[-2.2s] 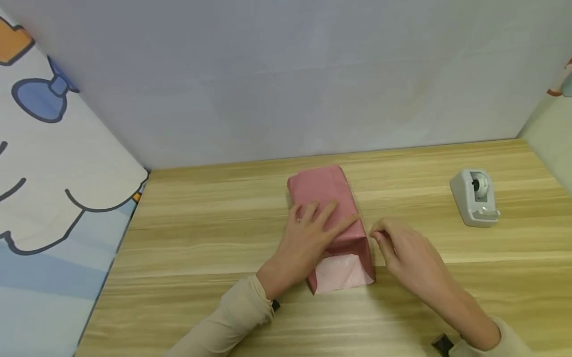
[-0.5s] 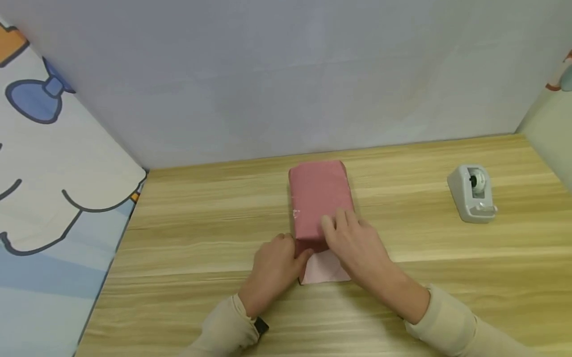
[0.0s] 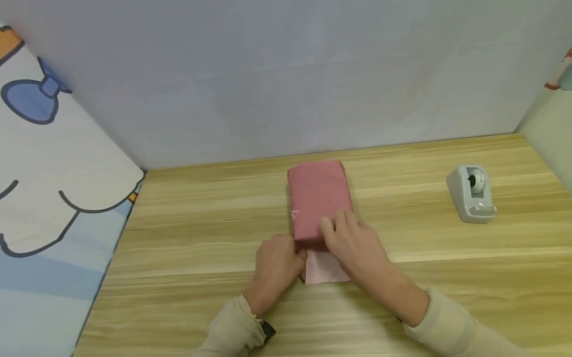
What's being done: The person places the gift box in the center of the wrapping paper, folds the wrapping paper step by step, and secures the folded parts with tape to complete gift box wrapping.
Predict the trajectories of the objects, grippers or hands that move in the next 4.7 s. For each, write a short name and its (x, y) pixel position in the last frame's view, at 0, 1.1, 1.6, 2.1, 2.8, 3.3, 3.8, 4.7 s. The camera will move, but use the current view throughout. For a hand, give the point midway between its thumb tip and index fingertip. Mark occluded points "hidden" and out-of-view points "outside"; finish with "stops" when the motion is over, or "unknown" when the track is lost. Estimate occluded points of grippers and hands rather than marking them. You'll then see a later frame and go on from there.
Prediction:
left hand: (293, 251) (299, 282) (306, 228) (311, 229) (315, 228) (323, 229) (331, 233) (332, 237)
right hand: (330, 230) (328, 229) (321, 231) (329, 235) (349, 257) (343, 253) (342, 258) (342, 274)

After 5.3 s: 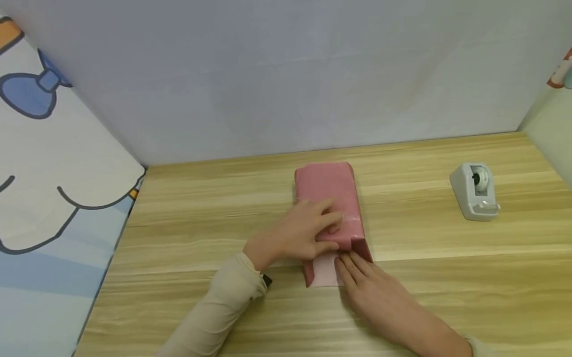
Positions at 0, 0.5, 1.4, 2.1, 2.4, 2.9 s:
left hand: (331, 236) (327, 236) (328, 236) (328, 237) (323, 234) (317, 226)
right hand: (334, 271) (337, 274) (343, 260) (327, 267) (329, 265) (325, 261)

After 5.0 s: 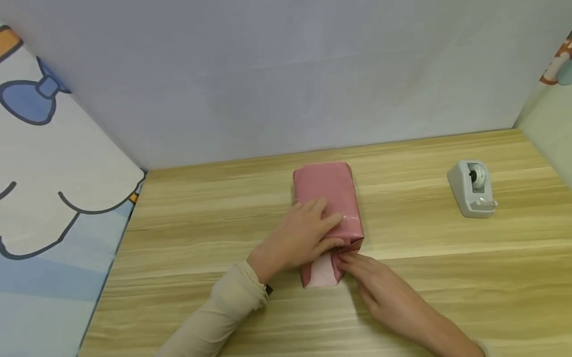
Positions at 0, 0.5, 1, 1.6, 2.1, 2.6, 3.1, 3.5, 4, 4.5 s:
left hand: (332, 232) (329, 232) (328, 230) (322, 226) (323, 227) (320, 227) (329, 231) stops
right hand: (340, 265) (344, 271) (340, 266) (333, 257) (334, 272) (336, 266) (337, 280) (331, 285) (342, 282) (358, 252)

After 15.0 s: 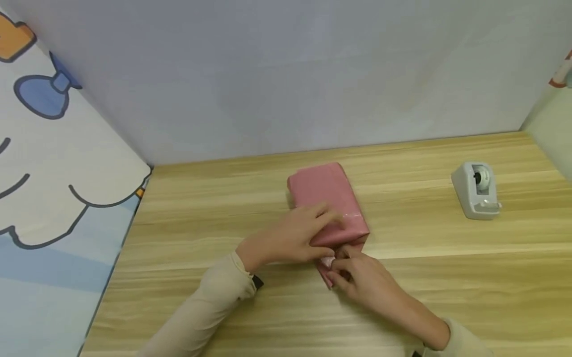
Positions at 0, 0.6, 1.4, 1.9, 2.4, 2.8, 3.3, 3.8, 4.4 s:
left hand: (331, 237) (323, 249) (330, 235) (334, 234) (336, 237) (335, 232) (332, 225) (336, 232) (337, 226)
right hand: (326, 272) (329, 269) (335, 259) (339, 256) (339, 257) (344, 264) (337, 275) (342, 280) (349, 277)

